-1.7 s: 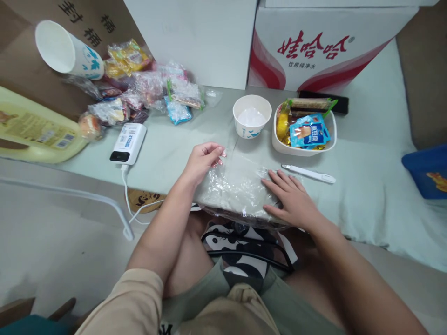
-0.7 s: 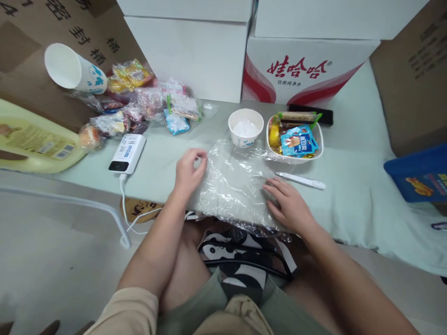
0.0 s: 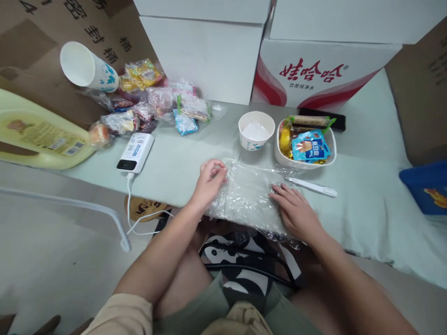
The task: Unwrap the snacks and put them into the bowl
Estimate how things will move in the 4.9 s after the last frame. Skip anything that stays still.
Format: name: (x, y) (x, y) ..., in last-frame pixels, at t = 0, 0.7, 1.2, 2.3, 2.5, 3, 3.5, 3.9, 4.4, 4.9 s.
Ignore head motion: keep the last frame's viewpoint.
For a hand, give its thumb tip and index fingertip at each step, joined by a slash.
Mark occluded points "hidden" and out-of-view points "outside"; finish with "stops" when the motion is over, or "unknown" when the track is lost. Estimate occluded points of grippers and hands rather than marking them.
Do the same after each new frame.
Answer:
clear plastic wrap sheet: (251, 199) (245, 197) (245, 199) (245, 201) (244, 201) (245, 198) (243, 200) (243, 198) (242, 196) (242, 187)
left hand: (225, 169)/(224, 165) (215, 178)/(209, 170) (212, 174)/(206, 162) (212, 184)/(211, 169) (207, 183)/(206, 172) (211, 186)/(207, 178) (210, 190)/(205, 184) (212, 198)/(209, 185) (211, 200)/(212, 176) (212, 185)/(205, 163)
right hand: (282, 206)/(268, 196) (280, 205)/(269, 197) (279, 206)/(267, 200) (279, 206)/(268, 200) (279, 207)/(268, 199) (279, 207)/(268, 200) (279, 207)/(268, 200) (279, 206)/(268, 200) (278, 206)/(269, 198) (273, 239)/(264, 214)

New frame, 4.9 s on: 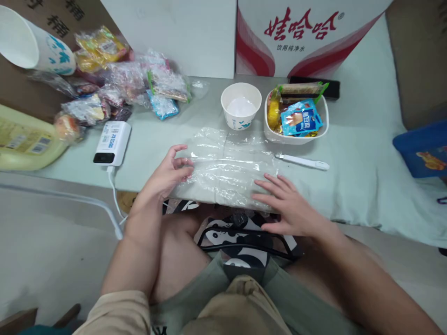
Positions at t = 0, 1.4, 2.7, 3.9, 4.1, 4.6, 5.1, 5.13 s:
clear plastic wrap sheet: (229, 169) (245, 162) (259, 196) (249, 168) (242, 178) (245, 169) (238, 170) (237, 170)
left hand: (196, 171)/(188, 149) (199, 144)/(198, 151) (231, 178)/(225, 175) (248, 166)/(245, 156) (242, 155)/(235, 156) (236, 147)/(228, 150) (230, 139)/(224, 146) (227, 137)/(221, 145)
right hand: (264, 218)/(253, 195) (293, 164)/(294, 161) (291, 191)/(292, 161) (263, 169)/(257, 166) (255, 180)/(258, 155) (275, 165)/(272, 158) (258, 188)/(253, 167) (259, 190)/(252, 171)

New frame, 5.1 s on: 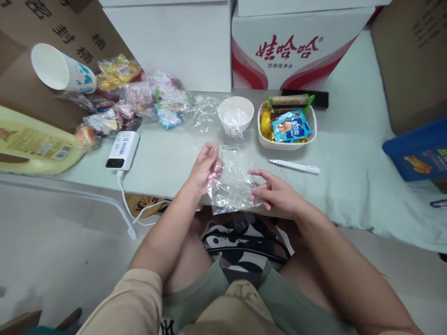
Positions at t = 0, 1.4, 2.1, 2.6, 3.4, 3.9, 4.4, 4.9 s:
clear plastic wrap sheet: (231, 174) (246, 172) (243, 173) (248, 177) (240, 183) (249, 175) (247, 170) (253, 169)
left hand: (220, 145)/(217, 151) (229, 167)/(231, 168) (232, 169)/(222, 147) (242, 173)/(241, 170) (237, 171)/(232, 156) (236, 166)/(233, 161) (236, 173)/(232, 154) (255, 183)/(253, 163)
right hand: (250, 192)/(247, 175) (265, 174)/(266, 158) (272, 179)/(262, 164) (258, 172)/(267, 150) (248, 183)/(248, 174) (267, 170)/(265, 166) (258, 173)/(265, 160) (252, 182)/(254, 184)

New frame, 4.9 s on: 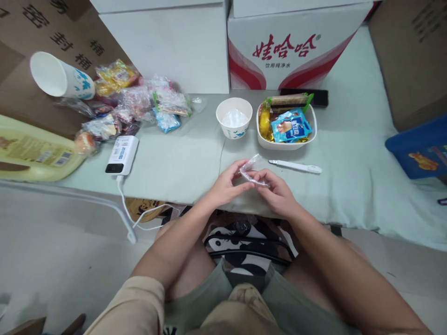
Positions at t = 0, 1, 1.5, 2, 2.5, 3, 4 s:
clear plastic wrap sheet: (171, 100) (171, 100) (171, 100) (171, 100) (173, 111) (187, 109) (223, 141)
green-edged wafer snack pack: (171, 105) (171, 105) (171, 105) (171, 105) (169, 113) (185, 118) (218, 141)
white utility knife: (297, 167) (297, 167) (297, 167) (297, 167) hidden hidden (274, 168)
left hand: (255, 186)/(252, 165) (217, 158)/(220, 158) (194, 154)/(198, 167) (183, 148)/(191, 159) (157, 145)/(174, 153) (154, 140)/(173, 146) (227, 151)/(219, 137)
right hand: (252, 185)/(254, 186) (228, 126)/(225, 126) (224, 126)/(219, 125) (190, 109)/(188, 99) (172, 123)/(174, 109) (169, 123)/(182, 107) (276, 180)/(275, 190)

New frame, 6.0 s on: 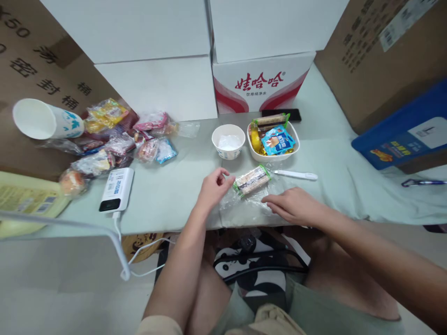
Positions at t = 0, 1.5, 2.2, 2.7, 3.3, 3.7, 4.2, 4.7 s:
clear plastic wrap sheet: (247, 197) (239, 201) (241, 202) (241, 201) (242, 200) (242, 198) (230, 190) (240, 200)
green-edged wafer snack pack: (252, 181) (271, 142) (271, 147) (272, 147) (274, 151) (279, 151) stops
left hand: (235, 178)/(230, 179) (213, 182)/(216, 188) (216, 179)/(219, 187) (217, 180)/(220, 187) (217, 179)/(220, 187) (225, 174)/(232, 180) (194, 165)/(189, 158) (214, 196)/(217, 198)
right hand: (269, 204)/(264, 204) (276, 147)/(266, 140) (275, 147)/(269, 141) (274, 152)/(266, 141) (269, 166)/(263, 142) (271, 194)/(260, 191) (273, 213)/(255, 197) (277, 244)/(259, 208)

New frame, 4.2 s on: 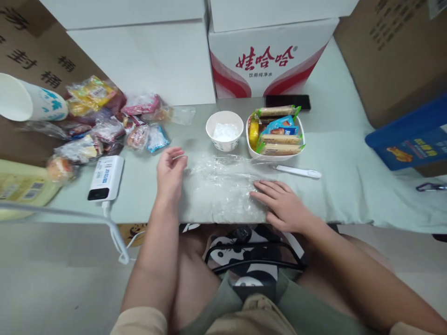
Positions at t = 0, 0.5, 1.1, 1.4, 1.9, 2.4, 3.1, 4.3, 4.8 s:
clear plastic wrap sheet: (223, 186) (233, 197) (228, 200) (237, 196) (236, 191) (233, 187) (250, 217) (243, 186) (250, 192)
left hand: (184, 157)/(180, 149) (204, 192)/(209, 194) (204, 204)/(201, 192) (201, 194)/(196, 194) (195, 174)/(194, 186) (191, 173)/(191, 179) (251, 197)/(247, 186) (236, 185)/(231, 176) (239, 192)/(238, 181)
right hand: (268, 213)/(250, 195) (268, 247)/(253, 207) (254, 223)/(250, 226) (281, 185)/(278, 192) (274, 181)/(275, 183) (270, 182)/(273, 171) (253, 212)/(249, 181) (253, 190)/(257, 190) (262, 186)/(257, 180)

